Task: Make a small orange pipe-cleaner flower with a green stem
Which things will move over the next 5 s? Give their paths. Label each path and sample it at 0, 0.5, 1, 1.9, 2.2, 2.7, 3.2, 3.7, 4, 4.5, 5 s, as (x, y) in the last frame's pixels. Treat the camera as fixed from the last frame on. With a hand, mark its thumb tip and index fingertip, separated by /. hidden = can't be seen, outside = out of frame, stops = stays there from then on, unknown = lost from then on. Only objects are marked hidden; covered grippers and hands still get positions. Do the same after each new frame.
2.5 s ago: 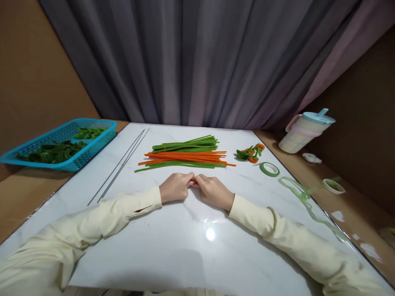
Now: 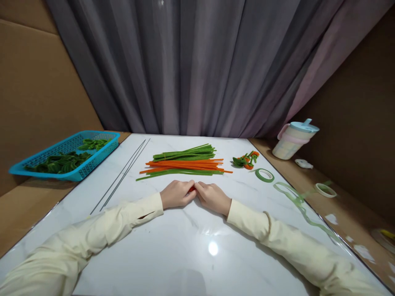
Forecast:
left hand: (194, 191)/(191, 192) (194, 191)/(191, 192) (194, 191)/(191, 192) (193, 192)/(190, 193) (194, 191)/(190, 193) (194, 192)/(191, 193) (195, 192)/(192, 192) (196, 189)/(200, 176) (190, 190)/(201, 183) (192, 190)/(204, 186) (193, 190)/(193, 198)

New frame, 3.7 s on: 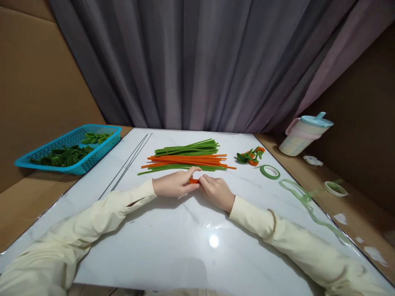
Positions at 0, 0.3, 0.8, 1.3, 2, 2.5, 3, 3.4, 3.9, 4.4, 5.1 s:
orange pipe-cleaner coil: (194, 181) (195, 182) (195, 184) (198, 184) (194, 183) (198, 187) (198, 187) (198, 189) hidden hidden hidden
left hand: (198, 184)/(202, 172) (192, 185)/(204, 178) (194, 185)/(207, 181) (195, 185)/(195, 194) stops
right hand: (199, 183)/(201, 185) (197, 184)/(201, 185) (195, 187)/(200, 186) (198, 187)/(196, 182) (194, 192)/(199, 181) (261, 235)/(257, 245) (258, 229)/(254, 237) (258, 229)/(254, 237) (263, 238)/(262, 245) stops

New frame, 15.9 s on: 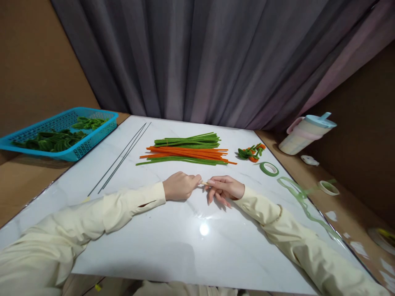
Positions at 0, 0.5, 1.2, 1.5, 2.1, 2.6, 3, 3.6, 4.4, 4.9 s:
left hand: (197, 184)/(196, 185) (199, 184)/(195, 186) (202, 187)/(196, 186) (201, 186)/(196, 185) (199, 185)/(199, 184) (197, 185)/(199, 183) (198, 185)/(201, 182) (198, 185)/(203, 179) stops

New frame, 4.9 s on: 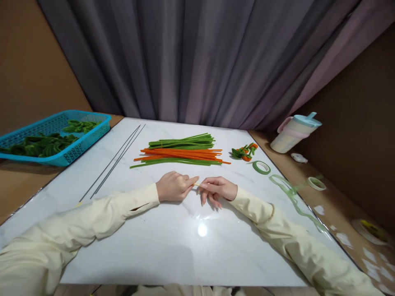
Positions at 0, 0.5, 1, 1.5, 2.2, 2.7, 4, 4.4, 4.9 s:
orange pipe-cleaner coil: (192, 186) (192, 170) (188, 159) (190, 153) (194, 159) (192, 164) (193, 172) (189, 176) (191, 178)
thin wooden stick: (197, 186) hidden hidden hidden hidden hidden (185, 174) (181, 179) hidden
left hand: (192, 185)/(197, 179) (186, 172)/(200, 152) (188, 166)/(199, 146) (182, 156)/(176, 163) (187, 161)/(184, 170) (186, 168)/(186, 178) (194, 173)/(196, 176) (188, 180)/(197, 180) (190, 181)/(200, 181)
right hand: (202, 183)/(200, 191) (193, 174)/(193, 173) (204, 161)/(201, 164) (203, 156)/(200, 153) (206, 160)/(195, 157) (205, 168)/(197, 167) (208, 178)/(194, 174) (206, 180)/(198, 176) (205, 180)/(203, 176)

